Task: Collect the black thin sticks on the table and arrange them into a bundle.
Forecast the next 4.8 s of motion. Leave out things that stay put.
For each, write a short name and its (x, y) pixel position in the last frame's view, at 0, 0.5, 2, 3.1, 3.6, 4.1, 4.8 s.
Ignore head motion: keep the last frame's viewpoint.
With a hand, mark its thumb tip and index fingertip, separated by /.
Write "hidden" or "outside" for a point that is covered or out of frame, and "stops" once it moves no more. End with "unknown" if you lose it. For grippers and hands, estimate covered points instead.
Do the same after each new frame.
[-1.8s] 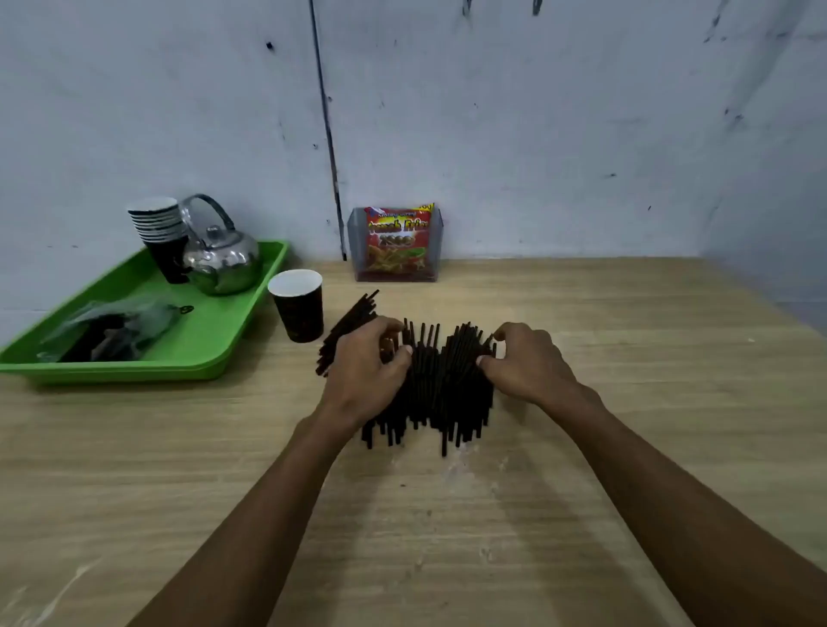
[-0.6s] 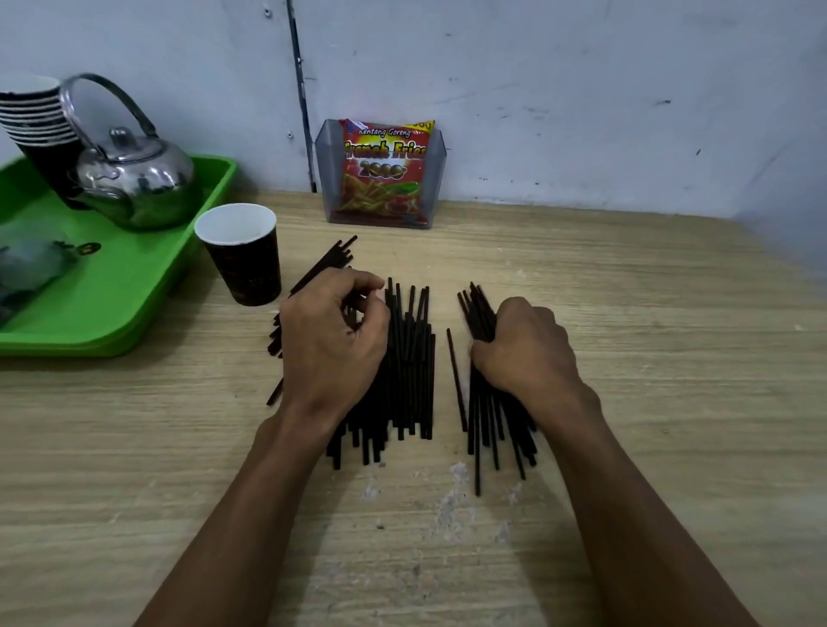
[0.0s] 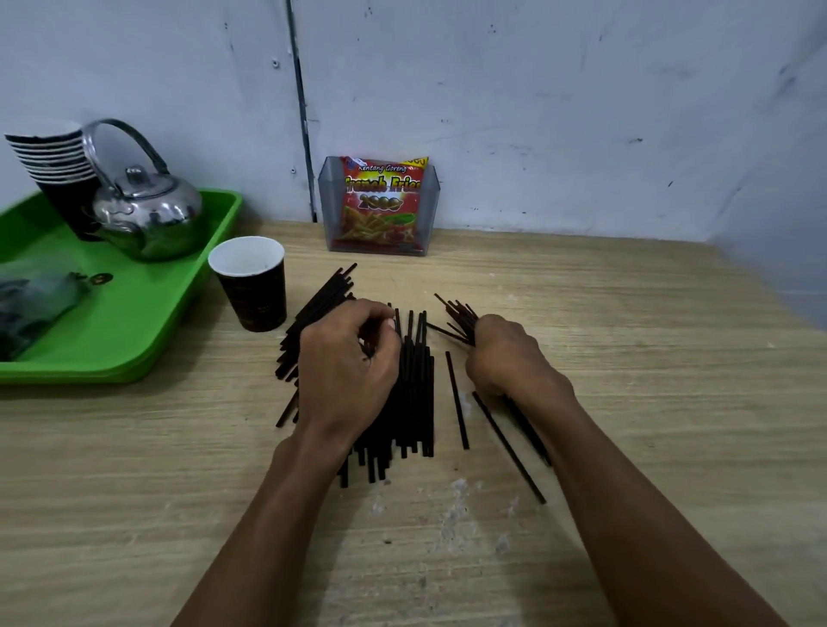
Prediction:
bundle of thin black sticks: (494, 375) (531, 342) (555, 308) (544, 305) (543, 308) (553, 322) (549, 318)
left hand: (389, 317)/(397, 308) (379, 316)/(389, 305) (425, 314)/(441, 289) (534, 210)/(543, 227) (598, 182)/(577, 200) (671, 212)/(642, 192) (648, 237)/(616, 275)
right hand: (487, 361)/(481, 353) (508, 308)/(504, 308) (532, 299)/(536, 314) (528, 305)/(540, 311) (523, 305)/(547, 292) (522, 310)/(523, 309) (530, 303)/(526, 321)

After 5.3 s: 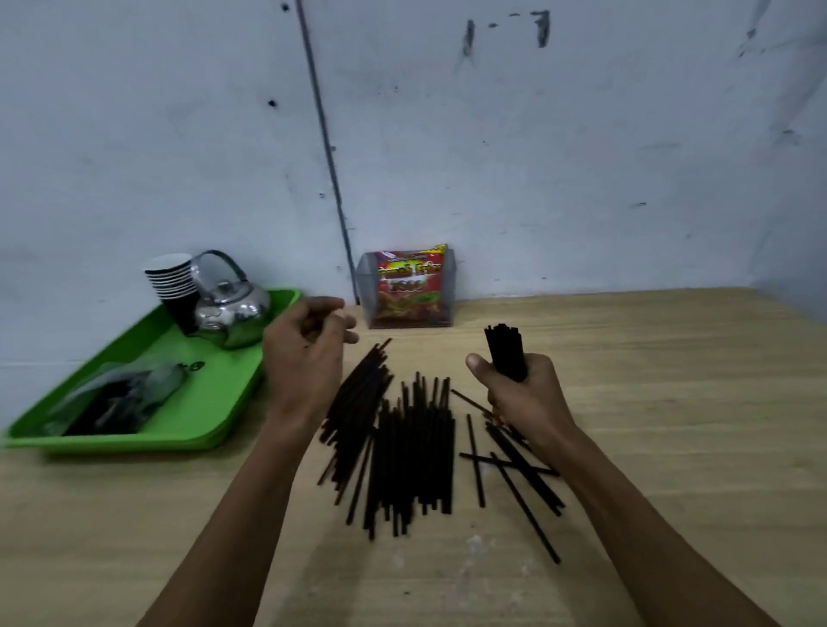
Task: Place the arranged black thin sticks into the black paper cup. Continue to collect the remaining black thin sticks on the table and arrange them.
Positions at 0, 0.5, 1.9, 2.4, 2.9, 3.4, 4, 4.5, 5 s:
bundle of thin black sticks: (509, 366) (360, 300) (309, 338) stops
bundle of thin black sticks: (413, 452) (413, 452) (413, 452) (413, 452) (418, 449) (436, 448) (444, 447) (431, 457) (420, 449)
left hand: (339, 314)/(348, 304) (319, 382)/(273, 337) (318, 376)/(284, 348) (295, 399)/(279, 410) (397, 439)/(391, 443) (427, 414)/(413, 432) (455, 417)/(439, 407) (445, 421)/(439, 404) (441, 413)/(434, 402)
right hand: (470, 353)/(505, 380) (323, 275)/(326, 298) (282, 286)/(297, 301) (376, 342)/(378, 343) (505, 437)/(519, 415) (509, 447)/(503, 455) (537, 437)/(517, 414) (537, 432)/(525, 409) (534, 436)/(524, 411)

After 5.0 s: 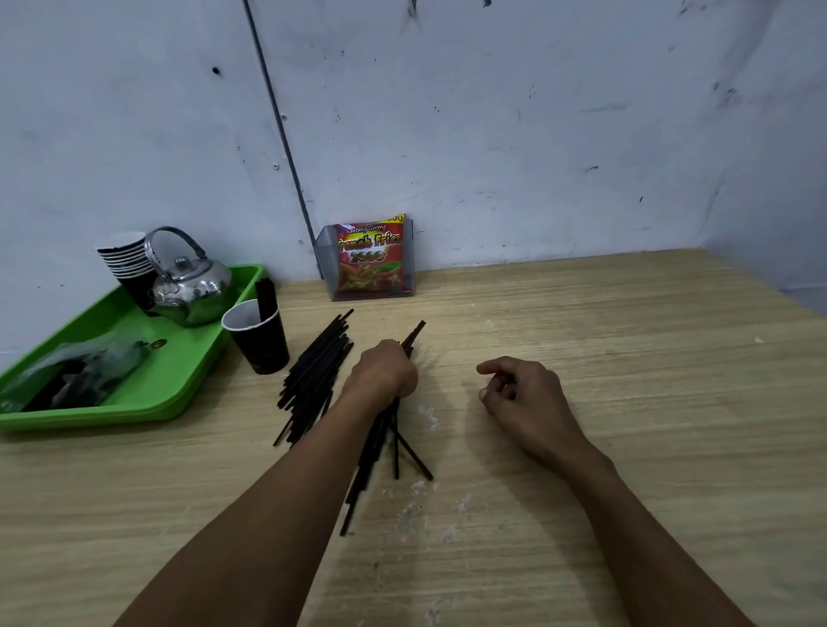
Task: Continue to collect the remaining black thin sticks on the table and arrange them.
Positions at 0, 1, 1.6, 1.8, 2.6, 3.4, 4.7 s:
bundle of thin black sticks: (384, 411) (339, 325) (300, 336) (305, 335) (394, 354) (427, 321) (436, 330)
single thin black stick: hidden (399, 394) (408, 386) (423, 324) (414, 339) hidden hidden
left hand: (400, 374)/(394, 365) (347, 292)/(344, 292) (286, 307)/(287, 308) (298, 307)/(298, 306) (408, 310)/(404, 330) (453, 300)/(442, 310) (457, 306)/(449, 314)
right hand: (483, 390)/(475, 367) (393, 400)/(394, 388) (444, 389)/(429, 397) (459, 350)/(438, 352) (430, 368)/(413, 370) (510, 333)/(480, 345) (410, 170)/(429, 225)

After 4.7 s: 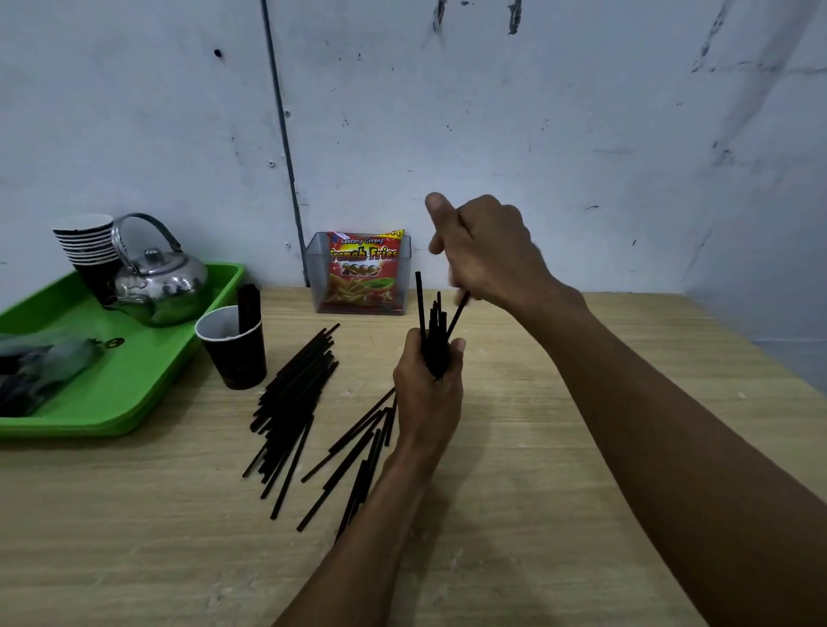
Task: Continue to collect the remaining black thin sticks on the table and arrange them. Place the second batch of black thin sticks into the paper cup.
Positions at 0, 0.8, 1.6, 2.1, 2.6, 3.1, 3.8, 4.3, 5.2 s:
bundle of thin black sticks: (435, 362) (445, 361) (446, 362) (438, 386) (429, 398) (405, 349) (247, 343) (125, 286) (201, 310)
left hand: (460, 338)/(451, 346) (504, 375)/(477, 362) (463, 352)/(471, 367) (456, 378)/(463, 389) (448, 372)/(454, 370) (443, 327)/(441, 351) (281, 287)/(286, 316) (139, 235)/(153, 258) (236, 287)/(244, 297)
right hand: (431, 191)/(439, 250) (467, 247)/(441, 297) (390, 261)/(399, 293) (384, 322)/(417, 353) (361, 335)/(379, 343) (426, 236)/(405, 281) (334, 289)/(307, 330) (245, 356)/(279, 298) (216, 361)/(240, 314)

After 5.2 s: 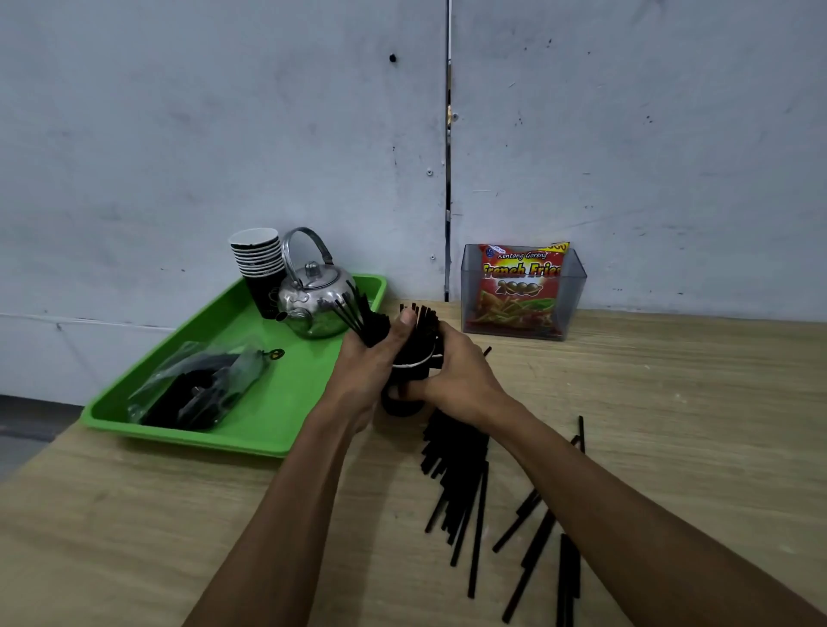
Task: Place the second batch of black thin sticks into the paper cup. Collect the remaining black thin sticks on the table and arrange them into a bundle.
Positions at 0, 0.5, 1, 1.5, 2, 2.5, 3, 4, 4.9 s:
bundle of thin black sticks: (456, 459) (456, 459) (456, 459) (456, 459) (456, 459) (469, 433) (526, 497) (554, 491) (585, 453)
left hand: (413, 313)/(420, 324) (432, 381)/(398, 323) (416, 389)/(420, 332) (394, 356)/(358, 278) (462, 391)/(472, 396) (481, 458)/(468, 437) (513, 481)/(514, 469) (418, 422)/(435, 421) (422, 428)/(439, 426)
right hand: (388, 392)/(406, 339) (434, 403)/(423, 283) (340, 312)/(348, 279) (379, 281)/(386, 251) (547, 418)/(549, 372) (560, 485)/(589, 487) (577, 481)/(580, 490) (517, 461)/(526, 442) (567, 449)/(551, 425)

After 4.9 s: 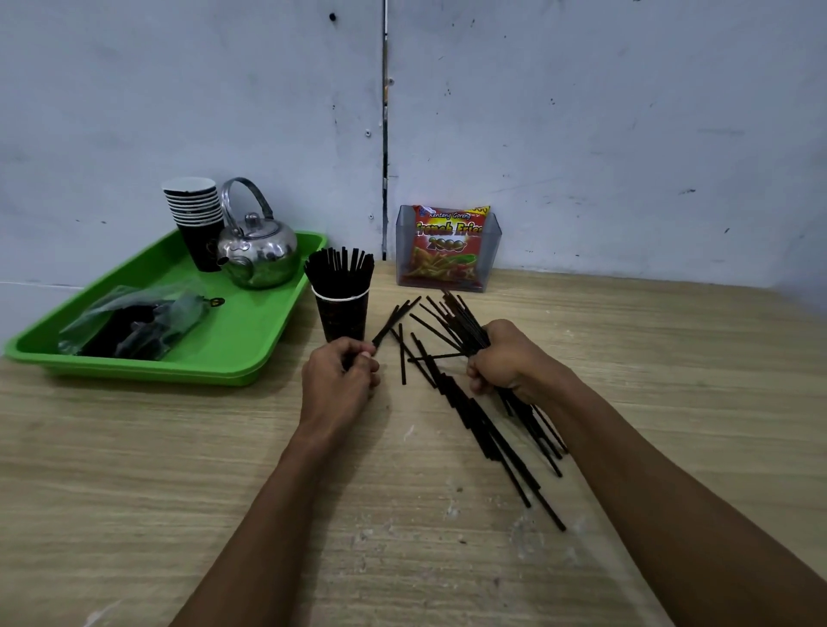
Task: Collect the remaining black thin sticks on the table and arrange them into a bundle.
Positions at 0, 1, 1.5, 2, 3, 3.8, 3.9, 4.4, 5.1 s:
bundle of thin black sticks: (495, 372) (523, 343) (532, 332) (526, 330) (541, 303) (563, 307) (565, 303) (535, 303) (552, 320)
single thin black stick: hidden (459, 314) (502, 307) (486, 243) hidden hidden hidden hidden hidden
left hand: (361, 353)/(375, 351) (458, 314)/(459, 314) (503, 295)/(505, 284) (487, 252)/(505, 256) (509, 314)/(542, 288) (498, 269)/(513, 268) (516, 265)/(527, 267) (522, 242)/(526, 224) (495, 253)/(515, 254)
right hand: (480, 368)/(469, 352) (512, 321)/(505, 316) (517, 298)/(513, 300) (510, 299)/(495, 286) (532, 278)/(522, 267) (544, 278)/(557, 281) (545, 278)/(557, 278) (518, 303)/(524, 296) (522, 294)/(544, 305)

